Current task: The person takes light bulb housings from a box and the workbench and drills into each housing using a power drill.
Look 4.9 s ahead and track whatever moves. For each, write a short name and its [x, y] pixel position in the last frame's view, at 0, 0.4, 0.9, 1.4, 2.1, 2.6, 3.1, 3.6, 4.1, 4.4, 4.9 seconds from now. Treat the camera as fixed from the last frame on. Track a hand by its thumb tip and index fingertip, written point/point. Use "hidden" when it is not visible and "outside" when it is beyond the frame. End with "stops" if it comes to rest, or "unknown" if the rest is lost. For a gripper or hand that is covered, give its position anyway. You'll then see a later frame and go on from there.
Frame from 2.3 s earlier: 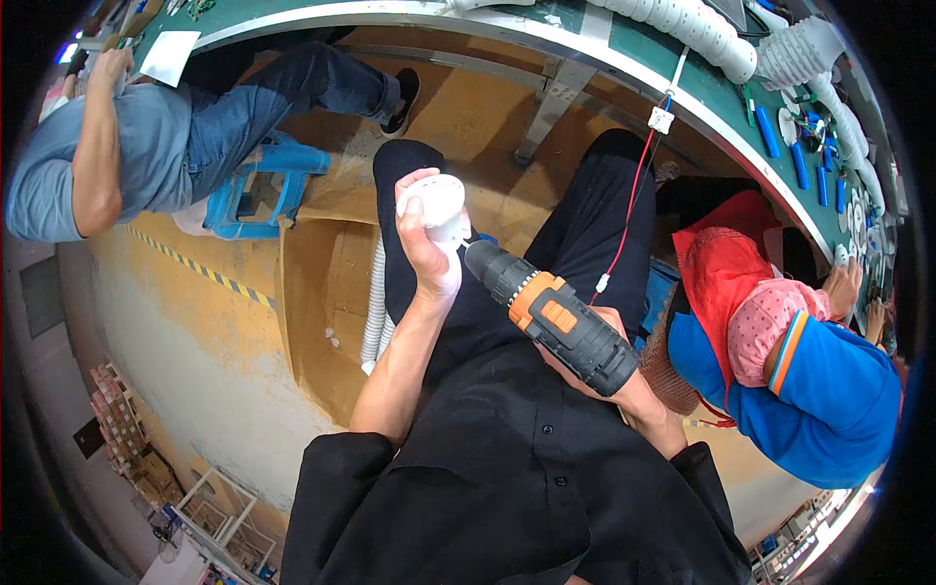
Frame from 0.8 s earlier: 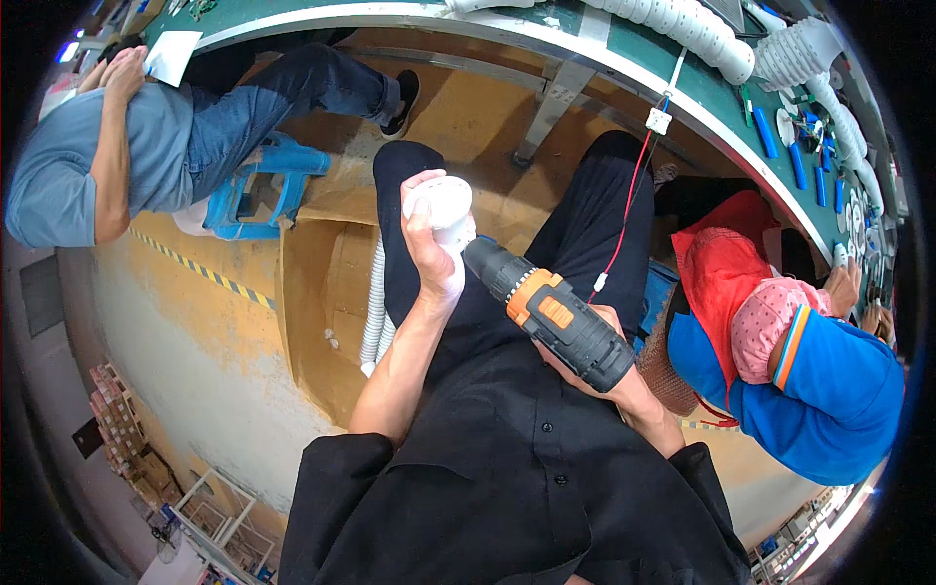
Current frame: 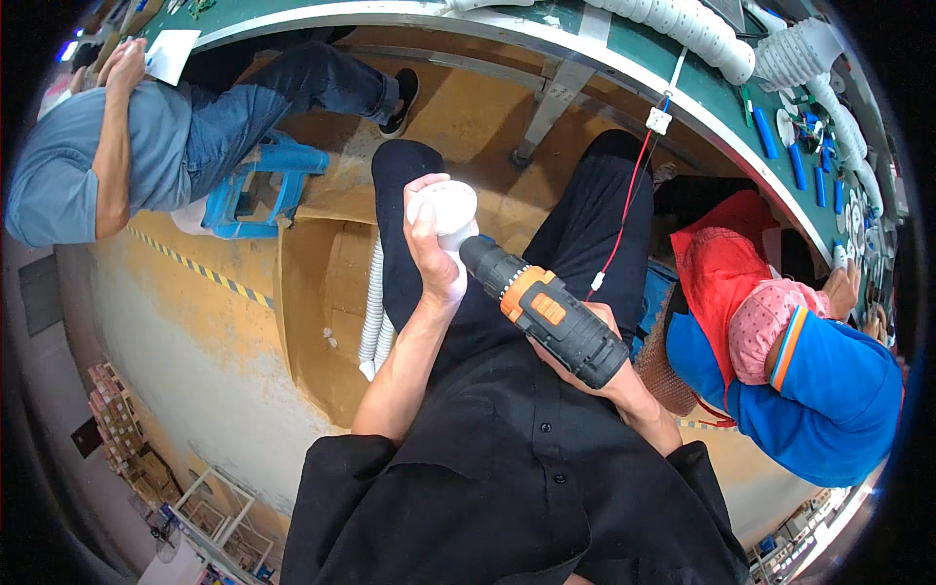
black and orange power drill: [547, 310] [549, 312] [549, 311] [552, 314] [560, 300] [561, 290] [553, 297] [550, 299] [556, 293] [556, 297] [579, 300]
white bulb housing: [448, 214] [449, 213] [445, 210] [443, 209] [289, 16] outside outside outside outside outside hidden
white bulb housing: hidden hidden hidden hidden [501, 1] [501, 1] [501, 1] outside [467, 20] [423, 42] [457, 192]
left hand: [421, 203]/[438, 177] [423, 200]/[440, 176] [417, 195]/[435, 172] [414, 195]/[434, 173] [335, 2]/outside outside [517, 15]/outside [516, 18]/outside [473, 43]/outside [442, 62]/[418, 5] [421, 158]/[472, 159]
right hand: [541, 343]/[541, 320] [540, 354]/[539, 328] [551, 343]/[553, 320] [552, 347]/[552, 320] [558, 337]/[561, 315] [557, 329]/[563, 312] [555, 326]/[564, 315] [552, 328]/[559, 315] [554, 324]/[561, 313] [553, 328]/[561, 316] [570, 334]/[575, 315]

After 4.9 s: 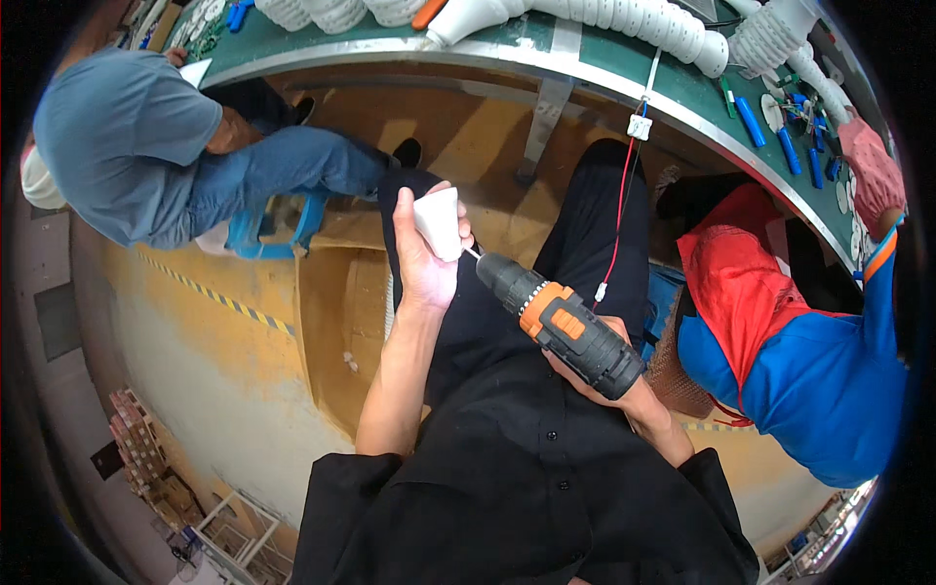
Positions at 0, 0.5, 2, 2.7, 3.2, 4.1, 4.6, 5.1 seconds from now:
left hand: [399, 194]/[453, 187] [408, 210]/[459, 199] [406, 224]/[444, 198] [403, 225]/[438, 199] [407, 221]/[441, 196] [413, 221]/[446, 195] stops

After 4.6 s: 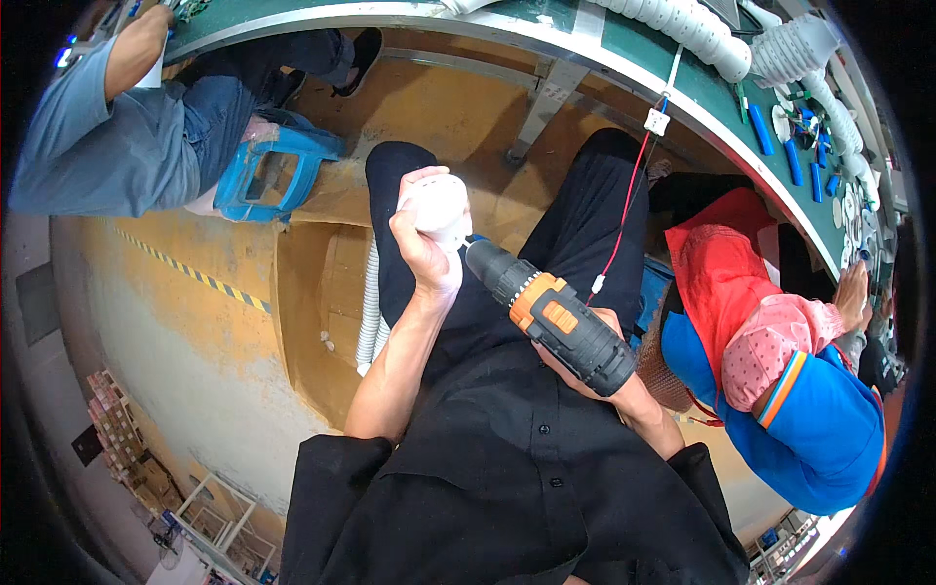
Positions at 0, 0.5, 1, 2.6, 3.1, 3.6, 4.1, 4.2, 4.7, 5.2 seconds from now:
black and orange power drill: [556, 317] [554, 318] [551, 315] [551, 315] [547, 308] [549, 300] [536, 301] [537, 304] stops
white bulb housing: [442, 211] [439, 213] [447, 214] [435, 205] [265, 82] outside outside stops
white bulb housing: [462, 4] [462, 4] [462, 4] [462, 4] [462, 4] [462, 4] [462, 4] [462, 4] [452, 18] [392, 140]
left hand: [407, 198]/[440, 171] [405, 202]/[438, 173] [415, 204]/[446, 176] [398, 191]/[435, 166] [265, 55]/[268, 53] outside outside [498, 3]/outside [454, 31]/outside [399, 127]/[406, 88]
right hand: [544, 350]/[547, 329] [541, 354]/[543, 329] [540, 349]/[543, 328] [543, 348]/[544, 327] [541, 346]/[545, 327] [538, 336]/[544, 321] [533, 334]/[539, 321] [533, 335]/[538, 323] [534, 340]/[540, 321] [539, 344]/[546, 330]

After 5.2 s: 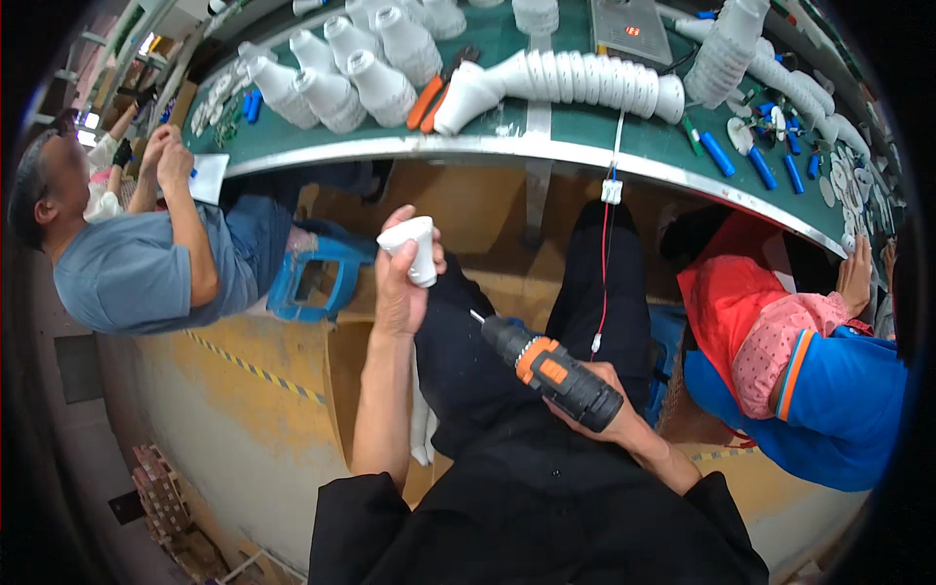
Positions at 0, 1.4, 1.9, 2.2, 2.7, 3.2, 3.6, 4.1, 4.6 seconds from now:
white bulb housing: [412, 249] [449, 312] [442, 312] [444, 312] [449, 310] stops
left hand: [410, 243]/[413, 208] [405, 291]/[449, 277] [400, 300]/[448, 280] [401, 299]/[448, 280] [406, 298]/[453, 280] [408, 300]/[453, 279] stops

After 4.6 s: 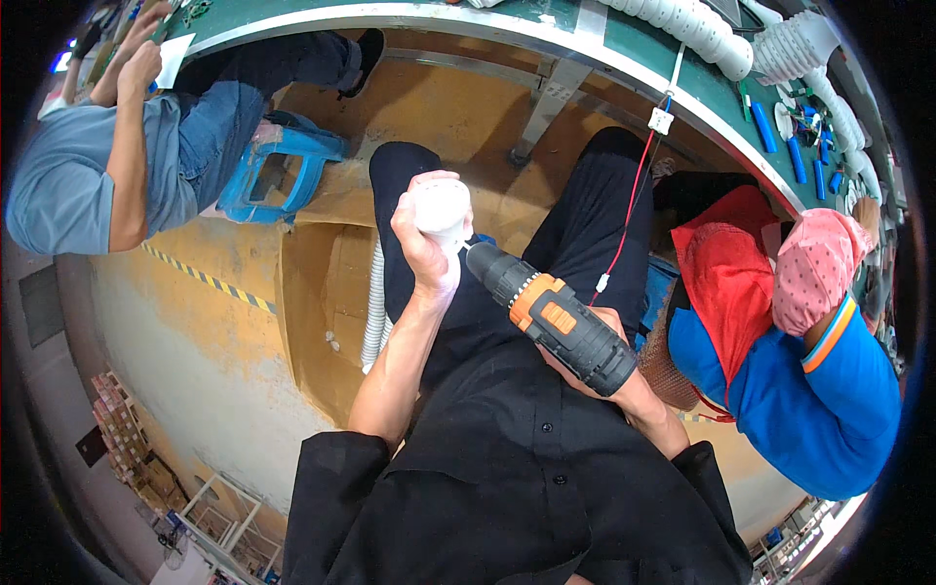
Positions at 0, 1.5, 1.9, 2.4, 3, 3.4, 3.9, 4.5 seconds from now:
black and orange power drill: [556, 317] [557, 312] [557, 312] [556, 313] [556, 318] [550, 312] [558, 304] [563, 289]
white bulb housing: [443, 212] [457, 215] [449, 214] [445, 214] [441, 215] [418, 204] [253, 43] outside
left hand: [402, 192]/[452, 179] [417, 199]/[468, 184] [407, 194]/[459, 180] [403, 195]/[454, 180] [398, 197]/[452, 180] [376, 186]/[429, 168] [296, 23]/[262, 29] outside
right hand: [549, 352]/[549, 324] [549, 348]/[550, 321] [550, 350]/[550, 322] [549, 351]/[549, 322] [552, 356]/[550, 324] [551, 352]/[549, 324] [548, 342]/[552, 326] [551, 332]/[551, 315]

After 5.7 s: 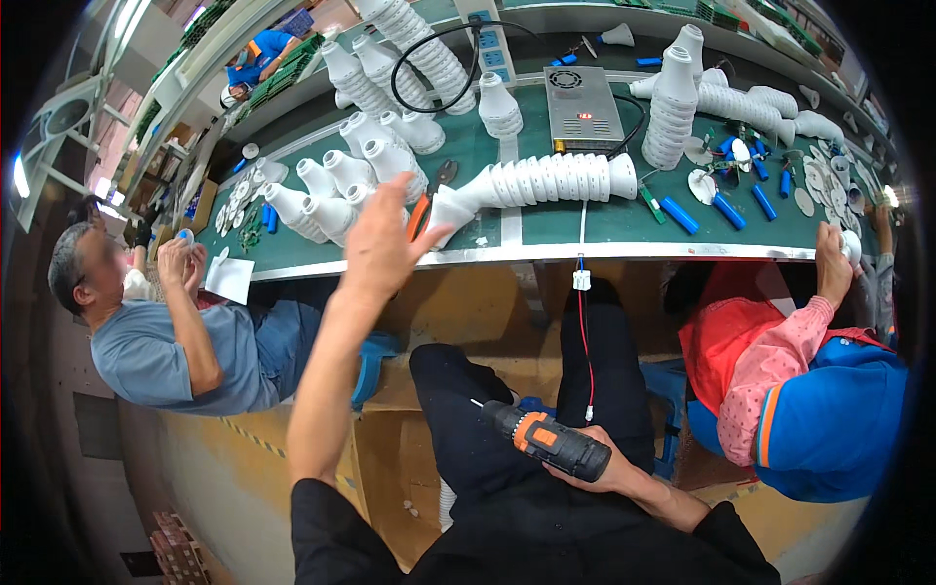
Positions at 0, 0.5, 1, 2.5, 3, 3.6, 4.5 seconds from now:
black and orange power drill: [548, 439] [560, 435] [554, 438] [557, 457] stops
white bulb housing: [449, 214] [449, 212] [407, 270] [454, 406] stops
left hand: [443, 227]/[406, 178] [461, 233]/[448, 185] [422, 280]/[393, 239] [415, 395]/[452, 377] [408, 400]/[451, 378] [415, 400]/[449, 376] [417, 400]/[450, 376]

